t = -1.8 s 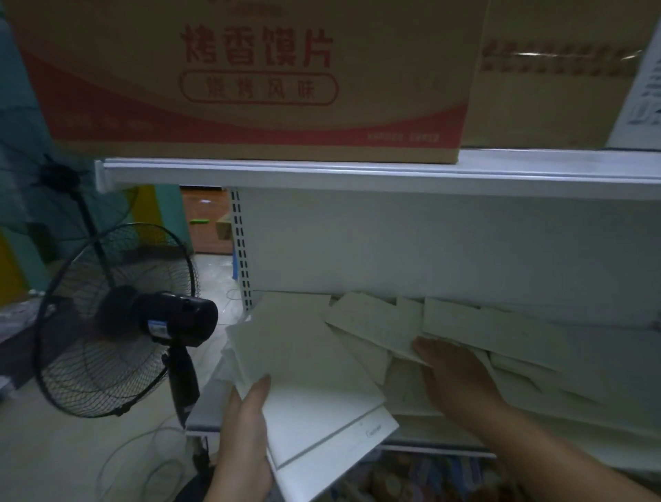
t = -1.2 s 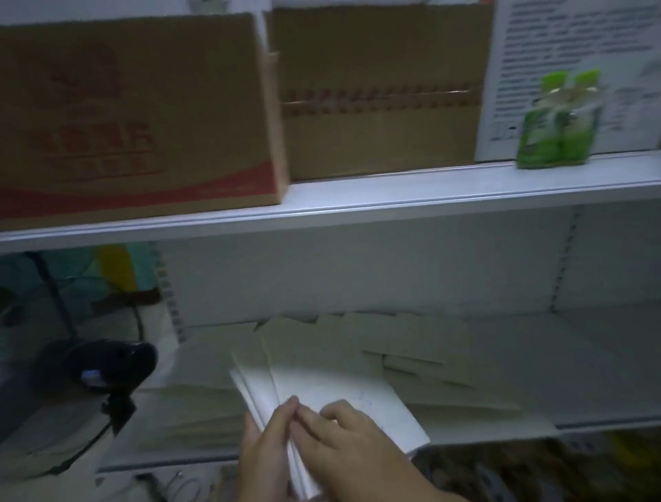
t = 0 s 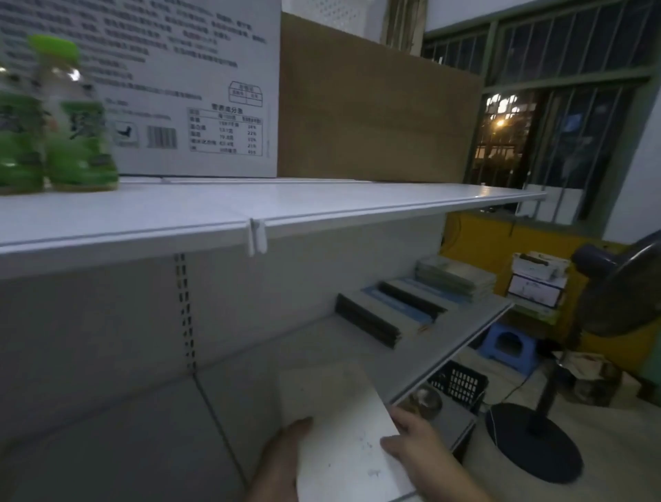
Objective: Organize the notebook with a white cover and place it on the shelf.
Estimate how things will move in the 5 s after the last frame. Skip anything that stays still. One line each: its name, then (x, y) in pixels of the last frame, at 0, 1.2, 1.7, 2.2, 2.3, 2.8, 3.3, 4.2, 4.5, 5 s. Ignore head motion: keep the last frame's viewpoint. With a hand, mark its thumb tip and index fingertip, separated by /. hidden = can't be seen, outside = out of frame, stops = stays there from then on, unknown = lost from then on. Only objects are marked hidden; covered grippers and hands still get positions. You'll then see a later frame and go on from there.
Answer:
stack of white notebooks: (341, 435) (331, 348) (337, 343) hidden hidden hidden hidden hidden hidden hidden
left hand: (320, 415)/(322, 423) (358, 366)/(304, 347) (339, 370)/(310, 349) outside outside unknown
right hand: (382, 458)/(362, 418) (358, 339)/(352, 324) (367, 342)/(362, 353) (162, 455)/(147, 428) outside outside unknown

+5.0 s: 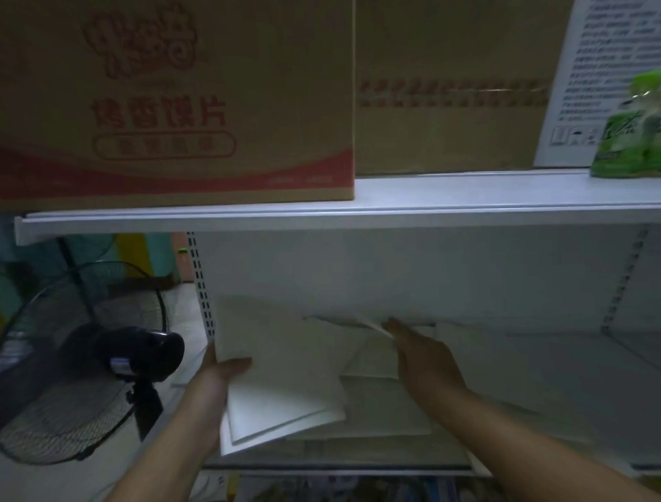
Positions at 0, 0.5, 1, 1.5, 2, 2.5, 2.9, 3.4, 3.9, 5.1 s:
stack of white notebooks: (281, 375) (507, 410) outside outside outside outside outside outside stops
stack of white notebooks: hidden hidden hidden hidden hidden hidden (519, 360) (519, 360) (512, 367) (456, 364)
left hand: (259, 361)/(248, 326) (472, 405)/(458, 392) outside outside outside outside outside (496, 360)/(464, 344) (504, 372)/(472, 359) (437, 362)/(409, 343)
right hand: (405, 344)/(382, 309) (566, 500)/(499, 411) outside outside outside outside outside outside (545, 377)/(535, 376) (517, 392)/(495, 351)

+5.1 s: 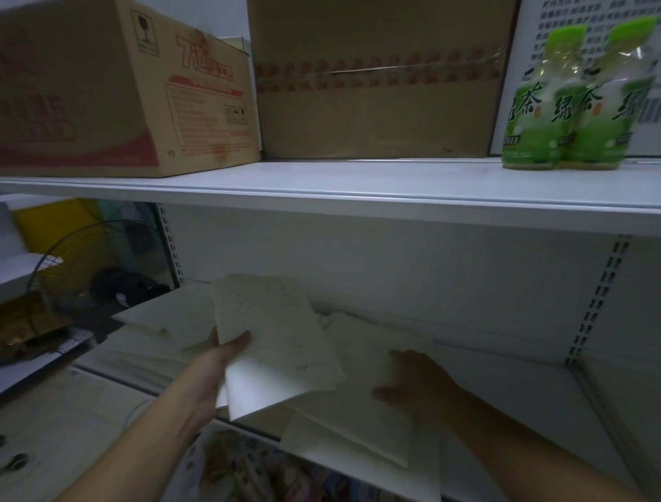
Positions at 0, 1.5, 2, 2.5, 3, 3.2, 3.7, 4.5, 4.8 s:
stack of white notebooks: (274, 342) (537, 416) (532, 404) (525, 404) (525, 392) stops
stack of white notebooks: hidden (340, 363) (340, 363) (340, 363) (340, 363) (341, 362) (311, 332) (90, 391) (103, 383)
left hand: (256, 336)/(253, 316) (549, 498)/(508, 381) (502, 455)/(494, 361) (511, 459)/(487, 368) (324, 367)/(315, 355) (312, 378)/(312, 366) (303, 348)/(314, 330) (55, 394)/(79, 376) (72, 386)/(87, 374)
right hand: (365, 390)/(389, 351) (584, 425)/(582, 407) (557, 409)/(582, 369) (555, 406)/(552, 393) (364, 365)/(385, 336) (363, 368)/(376, 356) (352, 343)/(348, 325) (227, 311)/(221, 319) (269, 326)/(266, 305)

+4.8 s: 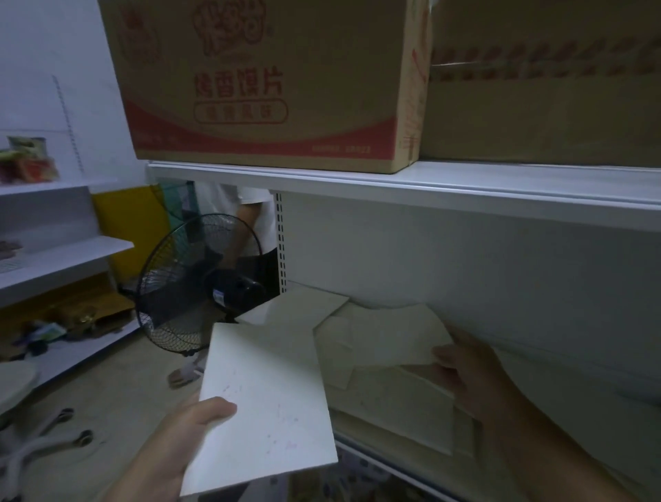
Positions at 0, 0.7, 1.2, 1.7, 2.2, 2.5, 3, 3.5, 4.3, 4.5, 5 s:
stack of white notebooks: (263, 406) (319, 378) (345, 354) (547, 426) outside hidden outside outside outside outside hidden
left hand: (238, 407)/(249, 394) (289, 367)/(299, 360) (341, 341)/(343, 326) (506, 390)/(513, 374) outside outside outside outside unknown
right hand: (433, 355)/(423, 329) (417, 375)/(422, 349) (404, 349)/(409, 346) (606, 411)/(629, 380) outside unknown

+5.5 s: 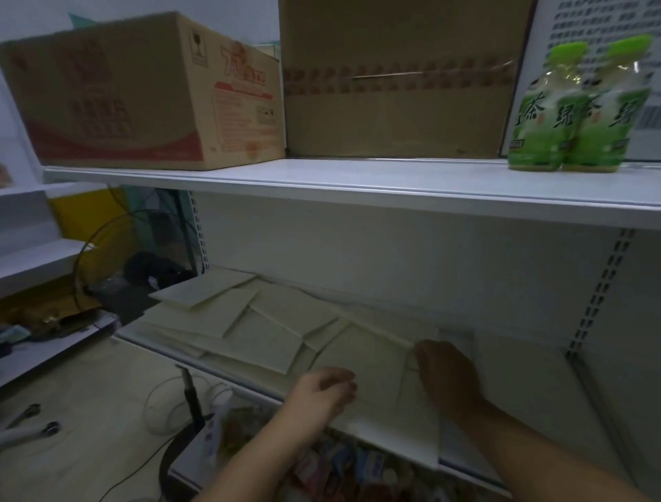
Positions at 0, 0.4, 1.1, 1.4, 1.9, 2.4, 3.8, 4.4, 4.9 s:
stack of white notebooks: (372, 326) (295, 319) (229, 328) (218, 318) (128, 329) (108, 329) (609, 460) outside outside
left hand: (347, 383)/(356, 377) (301, 328)/(313, 320) (212, 323)/(217, 316) (212, 282)/(233, 295) (85, 323)/(88, 314) (67, 318)/(81, 305) (567, 420)/(568, 419) outside (520, 374)/(510, 346)
right hand: (416, 341)/(417, 350) (313, 354)/(308, 357) (318, 280)/(322, 291) (215, 299)/(218, 291) (191, 284)/(199, 273) (171, 268)/(183, 276) outside/(645, 441) outside (579, 374)/(574, 370)

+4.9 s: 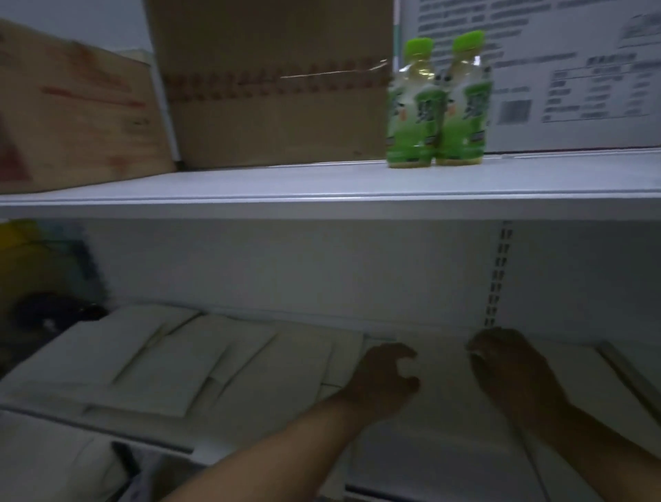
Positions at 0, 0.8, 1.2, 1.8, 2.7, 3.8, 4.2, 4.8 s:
stack of white notebooks: (274, 383) (284, 358) (151, 352) outside (32, 357) (340, 384) (434, 377) (434, 378)
left hand: (421, 376)/(416, 347) (257, 391)/(251, 355) (155, 356)/(167, 336) outside (40, 352)/(55, 339) (331, 356)/(348, 355) (428, 394)/(411, 370) (410, 433)/(395, 359)
right hand: (479, 366)/(474, 361) (321, 367)/(315, 353) (213, 337)/(204, 341) (119, 347)/(160, 320) (172, 375)/(209, 339) (387, 392)/(376, 375) (473, 382)/(462, 367) (449, 366)/(452, 348)

